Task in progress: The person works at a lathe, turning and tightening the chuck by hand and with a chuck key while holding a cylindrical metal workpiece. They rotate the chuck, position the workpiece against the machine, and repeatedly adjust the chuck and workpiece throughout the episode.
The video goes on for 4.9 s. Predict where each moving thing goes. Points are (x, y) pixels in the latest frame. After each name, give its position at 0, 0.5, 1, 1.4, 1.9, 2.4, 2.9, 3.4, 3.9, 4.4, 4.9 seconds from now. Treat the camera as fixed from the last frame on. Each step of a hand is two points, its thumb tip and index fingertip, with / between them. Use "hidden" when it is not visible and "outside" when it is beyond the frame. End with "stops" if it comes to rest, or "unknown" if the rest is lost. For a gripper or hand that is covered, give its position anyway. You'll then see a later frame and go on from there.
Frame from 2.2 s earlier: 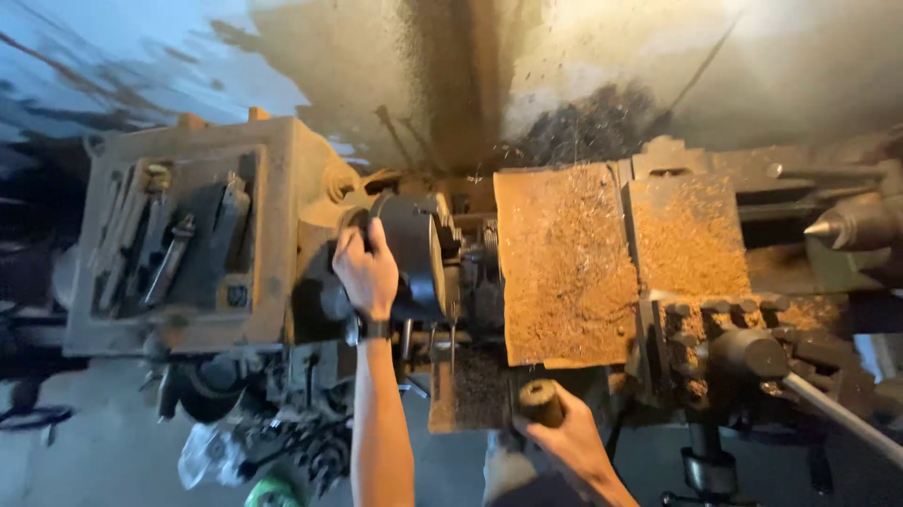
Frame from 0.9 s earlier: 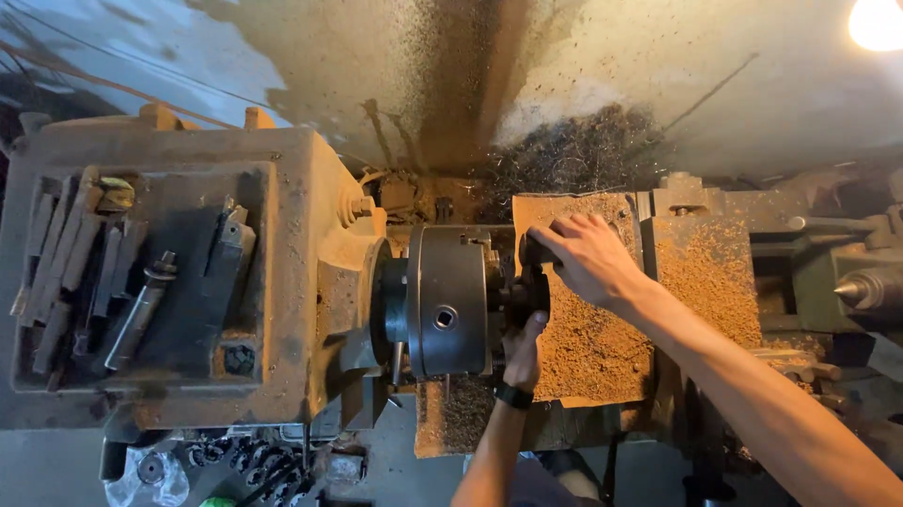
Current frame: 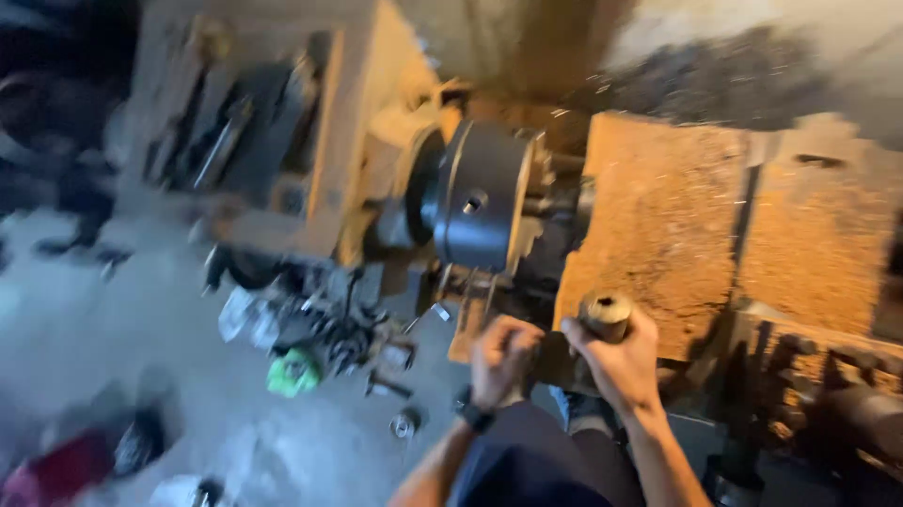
round lathe chuck: (484, 197) (484, 197) (484, 197) (484, 197) (484, 197) (484, 197) (484, 197) (484, 197) (480, 198) (461, 199) (461, 199)
brass-ended metal cylinder: (605, 318) (558, 393) (567, 403) (570, 409) (569, 403) (580, 396) (584, 398) (592, 398) (561, 374) (631, 321) (586, 181)
metal disc on a shaft: (581, 208) (581, 208) (581, 208) (581, 208) (581, 208) (581, 208) (581, 208) (581, 208) (558, 219) (561, 202) (578, 234)
small black switch lever: (351, 289) (311, 291) (314, 292) (322, 294) (330, 302) stops
left hand: (522, 328)/(525, 327) (321, 302)/(313, 309) (323, 282)/(304, 307) (336, 290)/(308, 302) (393, 328)/(364, 306) (535, 382)/(532, 361) (532, 378)/(529, 360) (504, 294)/(463, 245) (486, 232)/(464, 132) (570, 261)/(563, 245) (580, 260)/(562, 228)
right hand: (570, 323)/(584, 314) (530, 408)/(541, 394) (541, 416)/(552, 403) (546, 422)/(553, 407) (544, 420)/(551, 400) (557, 412)/(567, 391) (562, 413)/(572, 394) (567, 413)/(573, 394) (537, 386)/(542, 375) (607, 340)/(618, 307) (596, 210)/(587, 151)

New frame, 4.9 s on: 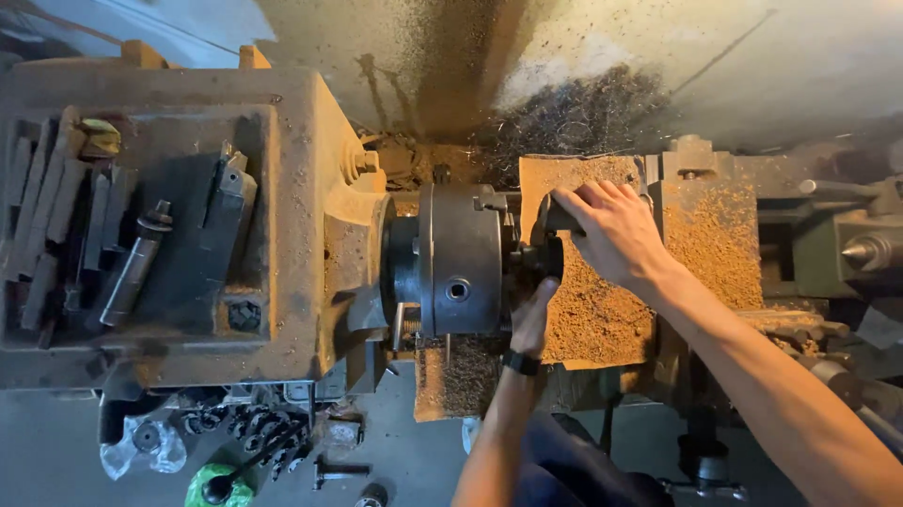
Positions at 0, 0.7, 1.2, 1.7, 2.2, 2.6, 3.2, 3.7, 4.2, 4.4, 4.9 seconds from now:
brass-ended metal cylinder: (562, 213) (567, 189) (574, 361) (545, 403) (556, 411) (552, 409) (556, 406) (706, 461) hidden hidden hidden
metal disc on a shaft: (550, 259) (546, 251) (527, 247) stops
small black switch lever: (310, 404) (310, 404) (310, 404) (252, 358) (265, 367) (290, 372) stops
left hand: (555, 283)/(527, 254) (558, 268)/(537, 247) (407, 385)/(393, 382) (271, 362)/(260, 382) (276, 383)/(249, 366) (372, 386)/(354, 368) (440, 333)/(437, 314) (632, 455)/(640, 435) (686, 478)/(695, 457) (661, 471)/(663, 451) (482, 380)/(481, 375)
right hand: (575, 238)/(558, 186) (578, 218)/(565, 170) (546, 377)/(557, 356) (525, 426)/(527, 404) (538, 432)/(539, 410) (537, 431)/(537, 410) (540, 428)/(542, 402) (692, 467)/(680, 447) (706, 396)/(713, 383) (688, 381)/(695, 369) unknown

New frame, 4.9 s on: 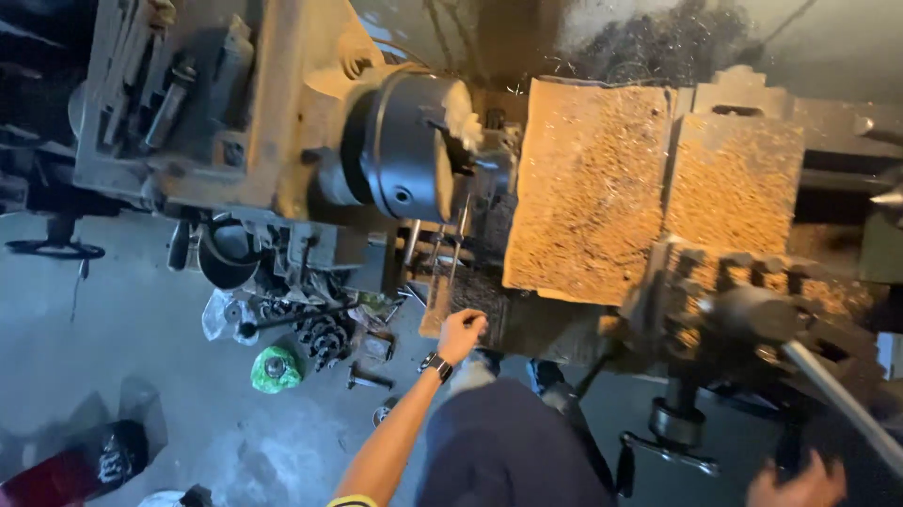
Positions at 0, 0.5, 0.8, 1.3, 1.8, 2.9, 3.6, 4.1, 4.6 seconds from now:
round lathe chuck: (416, 148) (416, 148) (416, 148) (416, 148) (394, 154) (376, 129) (382, 136) (368, 147) (371, 168)
metal disc on a shaft: (505, 165) (505, 165) (505, 165) (505, 165) (485, 161) (469, 127) (474, 146) (452, 160) (460, 172)
steel wrench: hidden hidden (482, 304) (516, 274) (489, 198) hidden hidden hidden hidden
left hand: (486, 319)/(489, 316) (482, 276)/(482, 289) (456, 345)/(457, 345) (435, 231)/(428, 195) (482, 202)/(473, 137) (480, 192)/(465, 121) (461, 173)/(454, 114) (447, 195)/(437, 133) (329, 283)/(318, 284)

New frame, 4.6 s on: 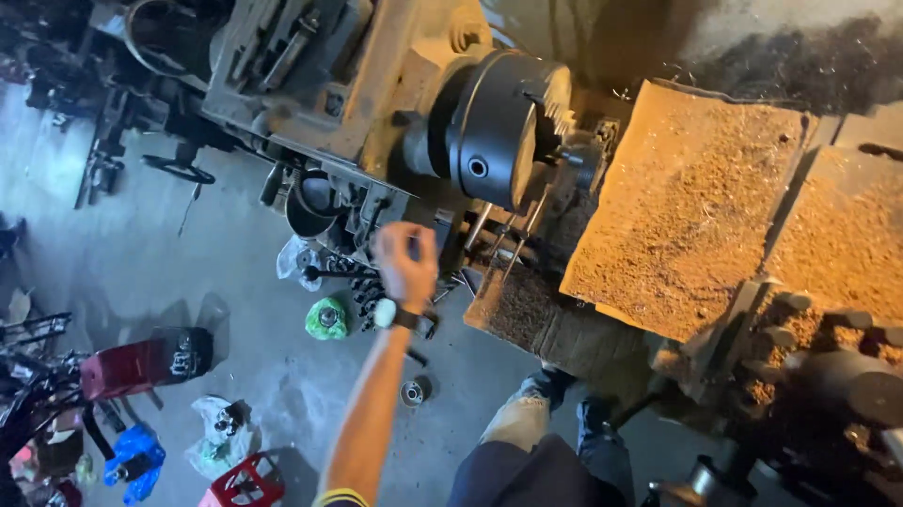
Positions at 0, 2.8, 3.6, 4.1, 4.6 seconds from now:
round lathe chuck: (508, 130) (508, 130) (495, 140) (509, 130) (481, 144)
brass-ended metal cylinder: hidden hidden hidden (571, 419) (656, 223)
metal disc on a shaft: (600, 155) (600, 155) (589, 162) (602, 152) (570, 167)
small black switch lever: (374, 221) (352, 212) stops
left hand: (428, 234)/(418, 233) (370, 244)/(351, 221) (493, 51)/(482, 38) (505, 47)/(493, 72) (547, 210)/(551, 153)

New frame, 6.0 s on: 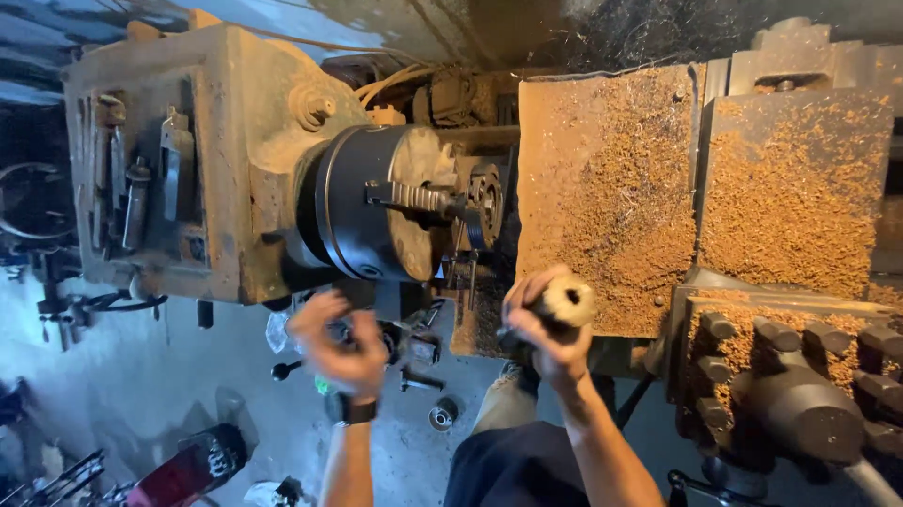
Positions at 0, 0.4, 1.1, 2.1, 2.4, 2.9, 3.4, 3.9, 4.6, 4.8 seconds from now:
brass-ended metal cylinder: (556, 311) (536, 340) (538, 345) (545, 339) (552, 329) (574, 178) (570, 148) (580, 186) (536, 373) (530, 369)
left hand: (369, 304)/(342, 301) (307, 316)/(302, 332) (308, 319)/(282, 305) (432, 262)/(366, 200) (415, 251)/(372, 157) (479, 250)/(466, 165) (475, 245)/(471, 178) (476, 248)/(471, 181) (311, 319)/(306, 324) (310, 303)/(307, 313)
right hand: (510, 315)/(532, 296) (498, 349)/(515, 334) (501, 356)/(518, 342) (509, 347)/(524, 333) (520, 328)/(538, 314) (556, 160)/(571, 152) (549, 130)/(562, 119) (548, 179)/(561, 172) (504, 377)/(513, 367) (499, 382)/(509, 369)

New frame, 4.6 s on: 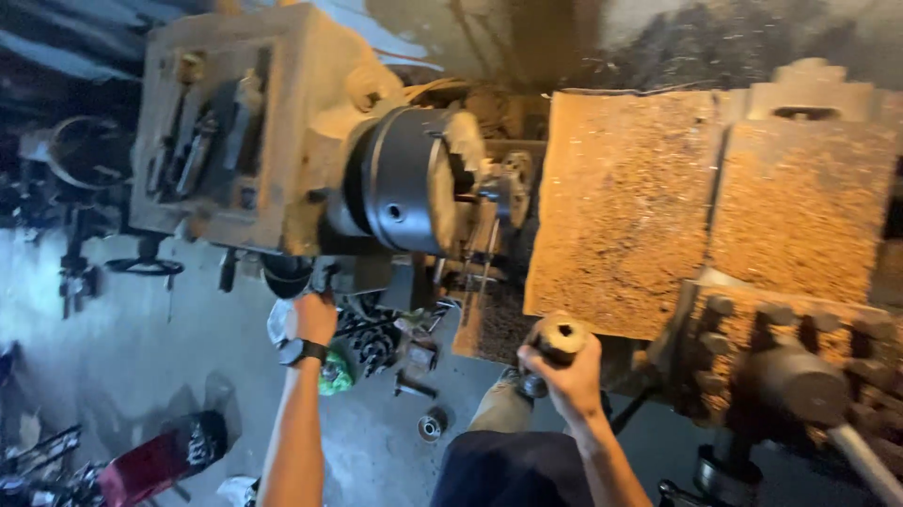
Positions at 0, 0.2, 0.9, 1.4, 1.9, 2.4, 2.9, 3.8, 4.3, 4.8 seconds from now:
brass-ended metal cylinder: (553, 349) (548, 346) (546, 358) (548, 357) (609, 245) (586, 151) (598, 151) (523, 354) (522, 364) (521, 371)
left hand: (333, 294)/(326, 299) (333, 280)/(328, 290) (333, 292)/(308, 275) (358, 262)/(350, 247) (520, 235)/(508, 153) (514, 220)/(517, 163) (510, 225)/(513, 167) (335, 278)/(326, 286) (330, 262)/(327, 283) (336, 269)/(321, 276)
right hand: (523, 350)/(532, 342) (517, 355)/(527, 345) (517, 365)/(527, 359) (518, 363)/(530, 358) (587, 226)/(597, 221) (572, 134)/(581, 130) (582, 135)/(590, 136) (501, 365)/(514, 356) (495, 380)/(508, 369) (496, 387)/(507, 376)

